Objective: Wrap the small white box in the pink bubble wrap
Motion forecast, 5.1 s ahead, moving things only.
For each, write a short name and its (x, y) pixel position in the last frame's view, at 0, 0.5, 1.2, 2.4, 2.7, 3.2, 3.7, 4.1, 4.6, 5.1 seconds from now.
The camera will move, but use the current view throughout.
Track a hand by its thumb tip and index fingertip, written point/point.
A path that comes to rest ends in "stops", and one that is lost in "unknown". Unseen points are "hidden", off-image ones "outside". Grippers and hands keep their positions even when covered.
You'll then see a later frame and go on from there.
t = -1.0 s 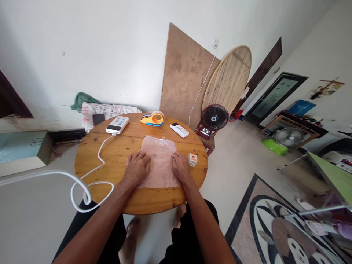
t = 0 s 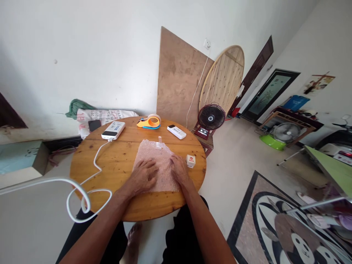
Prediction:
small white box with red logo: (191, 161) (191, 161) (191, 161) (167, 159) (162, 163) (158, 165) stops
left hand: (154, 177)/(160, 170) (157, 173)/(162, 165) (171, 182)/(169, 167) (168, 179)/(169, 164) (149, 171)/(155, 160) (148, 176)/(150, 159) stops
right hand: (174, 163)/(170, 159) (173, 163)/(169, 160) (175, 163)/(169, 158) (168, 161)/(166, 155) (161, 168)/(161, 159) (160, 172)/(158, 160) stops

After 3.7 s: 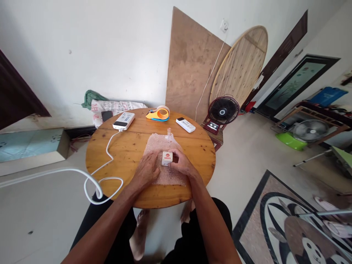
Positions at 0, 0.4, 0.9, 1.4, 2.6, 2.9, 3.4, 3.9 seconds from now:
pink bubble wrap sheet: (164, 167) (164, 167) (164, 167) (164, 167) (168, 158) (170, 153) (169, 150) (167, 149)
left hand: (157, 168)/(159, 152) (157, 168)/(160, 152) (156, 168)/(160, 153) (156, 168)/(160, 153) (156, 175)/(160, 177) (161, 157)/(162, 159) (165, 156)/(162, 155) (163, 161)/(163, 161)
right hand: (170, 165)/(167, 154) (170, 164)/(167, 150) (172, 165)/(166, 151) (170, 163)/(166, 153) (172, 158)/(169, 151) (187, 148)/(178, 145) (176, 155)/(177, 156) (191, 144)/(182, 155)

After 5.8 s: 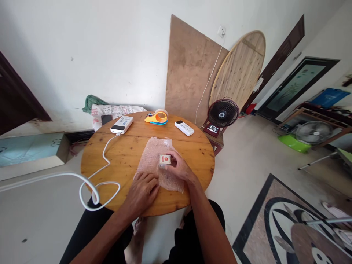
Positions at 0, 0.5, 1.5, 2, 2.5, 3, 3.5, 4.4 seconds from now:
pink bubble wrap sheet: (159, 166) (164, 154) (162, 159) (163, 159) (160, 158) (153, 158) (152, 159) (159, 159)
left hand: (158, 185)/(159, 187) (163, 157)/(162, 157) (164, 163)/(162, 163) (162, 164)/(163, 157) (159, 162)/(160, 156) (143, 165)/(137, 159) (142, 167)/(136, 176) (158, 159)/(153, 165)
right hand: (166, 167)/(165, 154) (174, 162)/(176, 148) (173, 160)/(175, 163) (176, 158)/(176, 156) (165, 170)/(164, 169) (165, 170)/(159, 168) (163, 170)/(158, 169) (164, 165)/(160, 158)

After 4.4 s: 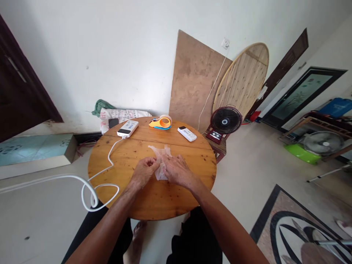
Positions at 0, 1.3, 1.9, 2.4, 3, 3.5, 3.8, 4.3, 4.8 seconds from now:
pink bubble wrap sheet: (161, 163) (170, 162) stops
left hand: (160, 163)/(156, 169) (166, 173)/(171, 174) (166, 176)/(172, 172) (166, 176)/(172, 172) (166, 177)/(171, 172) (167, 177)/(171, 175) (166, 177)/(170, 176) (164, 178)/(169, 176) (168, 177)/(170, 176)
right hand: (166, 169)/(163, 162) (173, 162)/(169, 164) (168, 152)/(170, 153) unknown

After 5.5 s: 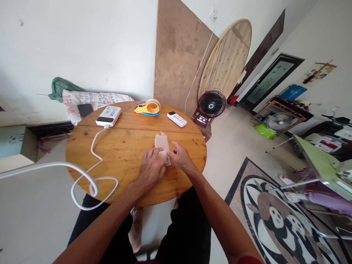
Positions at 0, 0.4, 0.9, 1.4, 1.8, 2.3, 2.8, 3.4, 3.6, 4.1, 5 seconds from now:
left hand: (162, 164)/(167, 160) (160, 166)/(167, 162) (159, 159)/(163, 157) (165, 156)/(163, 160) (163, 157)/(162, 160) (164, 157)/(169, 151) (164, 157)/(171, 155) (164, 156)/(170, 152) (165, 156)/(171, 155) (164, 157)/(170, 152) (164, 157)/(169, 152)
right hand: (170, 153)/(169, 142) (170, 159)/(166, 145) (168, 159)/(163, 153) (170, 158)/(163, 151) (171, 148)/(166, 143) (167, 132)/(166, 126) (172, 129)/(168, 131) (165, 135)/(167, 132) (163, 137)/(165, 132) (163, 137)/(165, 139) (163, 138)/(167, 140)

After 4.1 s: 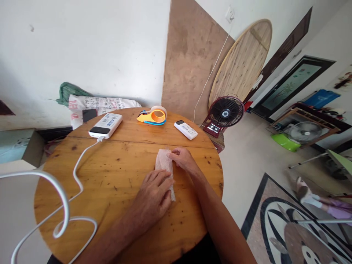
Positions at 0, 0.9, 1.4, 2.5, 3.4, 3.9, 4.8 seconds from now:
pink bubble wrap sheet: (166, 169) (166, 169) (166, 169) (162, 184) (160, 194) (159, 197) (162, 196)
left hand: (166, 190)/(175, 183) (167, 190)/(173, 181) (166, 190)/(174, 181) (162, 187)/(154, 165) (158, 194)/(162, 182) (150, 199)/(161, 184) (161, 190)/(163, 187)
right hand: (168, 154)/(171, 156) (168, 156)/(172, 159) (168, 156)/(173, 156) (167, 190)/(172, 183) (167, 203)/(166, 205) (168, 205)/(160, 207) (164, 208)/(164, 185)

